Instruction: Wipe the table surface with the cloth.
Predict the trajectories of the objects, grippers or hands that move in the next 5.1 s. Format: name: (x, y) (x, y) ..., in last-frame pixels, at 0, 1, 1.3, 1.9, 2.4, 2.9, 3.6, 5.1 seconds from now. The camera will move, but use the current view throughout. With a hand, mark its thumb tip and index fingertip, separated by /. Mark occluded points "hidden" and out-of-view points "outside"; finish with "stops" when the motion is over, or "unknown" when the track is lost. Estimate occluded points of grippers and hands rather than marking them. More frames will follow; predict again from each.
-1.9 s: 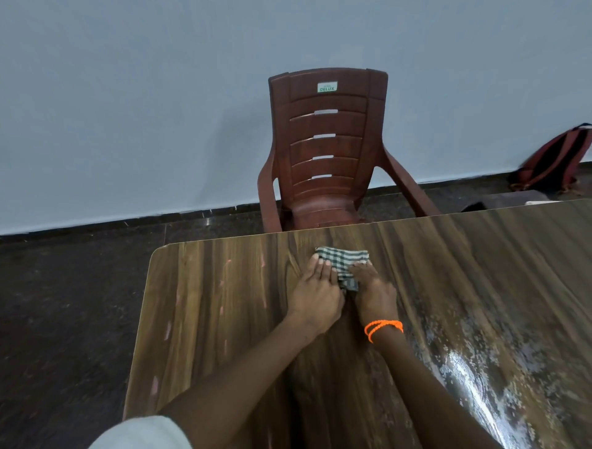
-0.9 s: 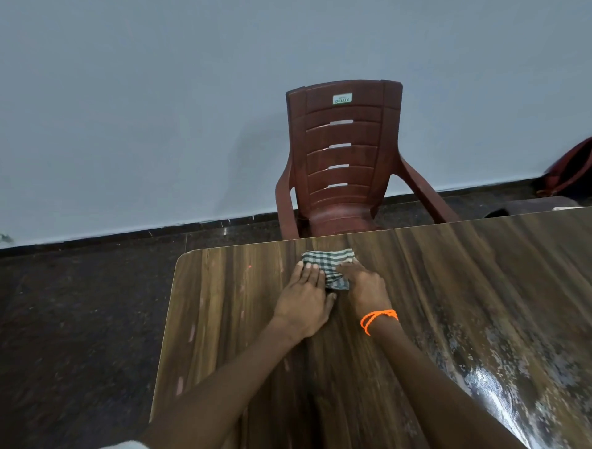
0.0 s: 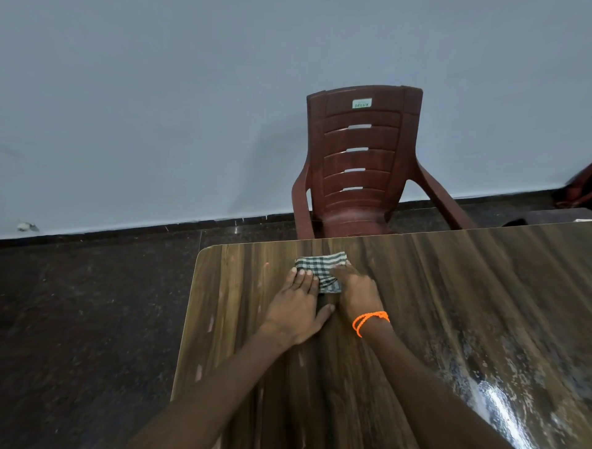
green and white checked cloth: (322, 271) (308, 314) (311, 358) (309, 388) (313, 403) (338, 446) outside outside
left hand: (331, 303)/(314, 273) (313, 355)/(295, 318) (317, 418)/(299, 367) outside/(296, 396) outside/(296, 409) outside outside outside
right hand: (344, 286)/(330, 272) (329, 339)/(314, 320) (337, 396)/(320, 365) (336, 426)/(319, 396) (343, 445)/(323, 412) outside/(353, 447) outside outside

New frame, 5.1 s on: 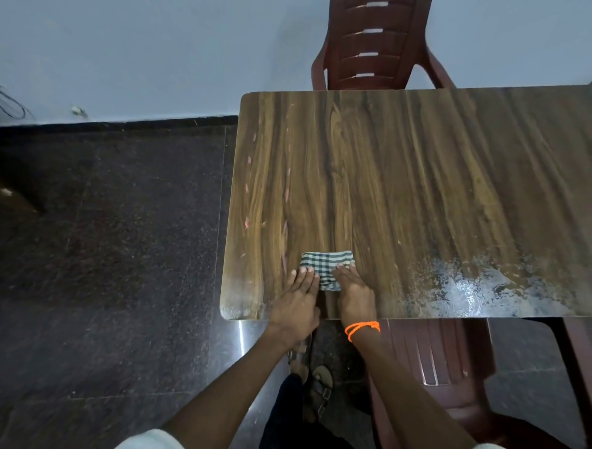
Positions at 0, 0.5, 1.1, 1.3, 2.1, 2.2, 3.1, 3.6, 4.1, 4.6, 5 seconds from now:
green and white checked cloth: (327, 268) (337, 291) (302, 304) (311, 285) (303, 259) (292, 252) (280, 235) (299, 217) (300, 229) (287, 199) (308, 194)
left hand: (315, 305)/(314, 271) (329, 335)/(323, 299) (293, 353)/(289, 315) (304, 327)/(298, 293) (286, 299)/(288, 268) (274, 287)/(278, 257) (262, 265)/(269, 236) (281, 243)/(287, 216) (286, 260)/(290, 226) (273, 225)/(278, 200) (286, 220)/(295, 195)
right hand: (349, 297)/(333, 274) (366, 325)/(345, 298) (335, 336)/(312, 308) (340, 314)/(320, 289) (323, 286)/(312, 264) (310, 278)/(300, 257) (295, 261)/(288, 242) (313, 238)/(308, 222) (318, 258)/(310, 236) (299, 218)/(293, 207) (321, 219)/(315, 200)

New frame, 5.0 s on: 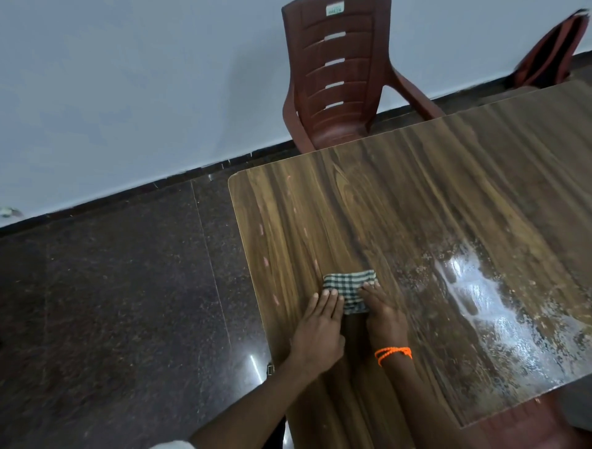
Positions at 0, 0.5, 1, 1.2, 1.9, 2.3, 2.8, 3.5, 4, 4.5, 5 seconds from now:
green and white checked cloth: (351, 290) (328, 287) (316, 241) (312, 252) (306, 225) (319, 206) (302, 209) (290, 187) (295, 164) (264, 172) (256, 193)
left hand: (341, 334)/(338, 296) (322, 327)/(317, 293) (308, 271)/(303, 245) (309, 283)/(303, 255) (297, 254)/(295, 229) (318, 231)/(306, 204) (305, 237)/(293, 210) (288, 215)/(282, 189) (290, 181)/(286, 164) (257, 193)/(254, 173) (253, 220)/(246, 196)
right hand: (375, 315)/(360, 293) (352, 312)/(339, 292) (333, 261)/(323, 244) (331, 272)/(322, 256) (323, 242)/(313, 229) (337, 222)/(327, 207) (326, 226)/(312, 212) (308, 201)/(297, 191) (309, 177)/(302, 166) (281, 183)/(270, 176) (273, 207)/(265, 194)

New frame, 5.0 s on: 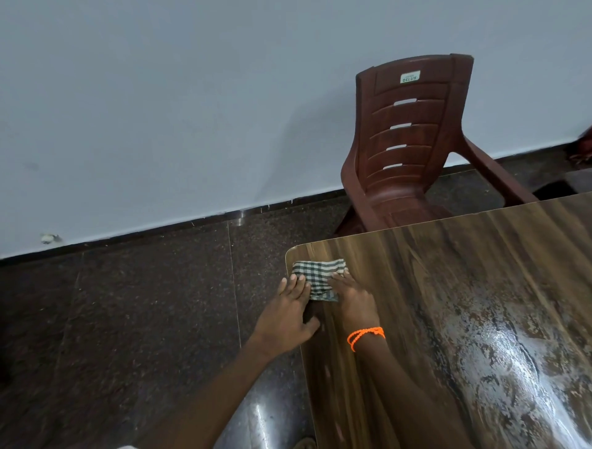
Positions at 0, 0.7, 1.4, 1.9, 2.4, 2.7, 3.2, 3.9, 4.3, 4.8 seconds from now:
green and white checked cloth: (320, 279) (307, 268) (311, 293) (334, 314) (322, 359) (346, 359) (344, 403) (352, 448) (363, 437) outside
left hand: (317, 316)/(307, 280) (306, 292)/(294, 275) (309, 335)/(298, 292) (336, 366)/(325, 315) (330, 441)/(311, 383) (353, 422)/(333, 365) outside/(333, 409) outside outside/(344, 440) outside
right hand: (338, 297)/(329, 279) (325, 288)/(314, 275) (326, 308)/(315, 293) (350, 330)/(341, 310) (342, 393)/(330, 368) (371, 378)/(354, 359) (381, 434)/(356, 407) outside outside/(371, 441) outside

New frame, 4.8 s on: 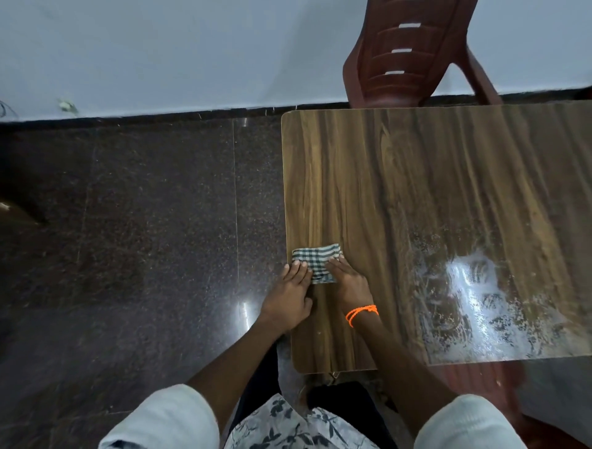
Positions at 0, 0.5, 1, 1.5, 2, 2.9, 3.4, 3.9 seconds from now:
green and white checked cloth: (318, 262) (309, 276) (309, 277) (322, 306) (315, 336) (318, 362) (319, 368) (319, 380)
left hand: (309, 296)/(308, 268) (301, 309)/(298, 278) (296, 310)/(297, 279) (309, 346)/(311, 310) (299, 377)/(303, 342) (295, 395)/(307, 368) (302, 360)/(289, 383) (300, 373)/(284, 397)
right hand: (342, 285)/(327, 266) (331, 300)/(315, 284) (329, 301)/(314, 286) (345, 326)/(331, 310) (337, 362)/(321, 345) (338, 390)/(327, 369) (346, 369)/(349, 379) (336, 378)/(347, 393)

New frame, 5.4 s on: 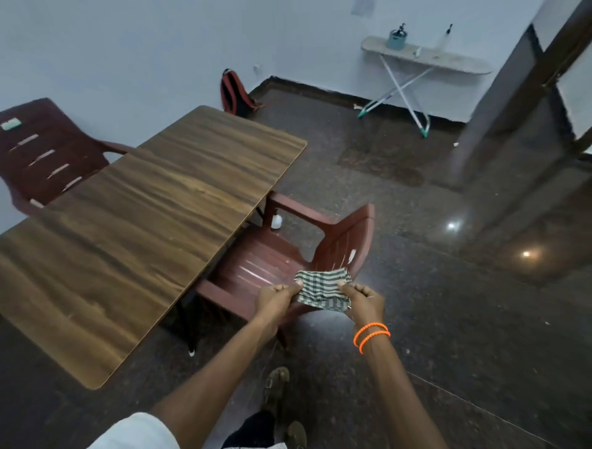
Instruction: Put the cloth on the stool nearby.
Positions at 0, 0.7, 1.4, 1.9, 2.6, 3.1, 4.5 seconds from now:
green and white checked cloth: (323, 289) (385, 207) (398, 146) (361, 104) (307, 72) (263, 68) (224, 122)
left hand: (304, 284)/(299, 297) (372, 205)/(368, 212) (391, 148)/(385, 147) (356, 106)/(350, 106) (303, 73)/(299, 73) (259, 69)/(255, 69) (225, 125)/(219, 125)
right hand: (337, 287)/(341, 292) (398, 207)/(400, 208) (405, 146)/(407, 150) (366, 105)/(369, 104) (311, 70)/(313, 70) (265, 66)/(268, 69) (229, 121)/(232, 122)

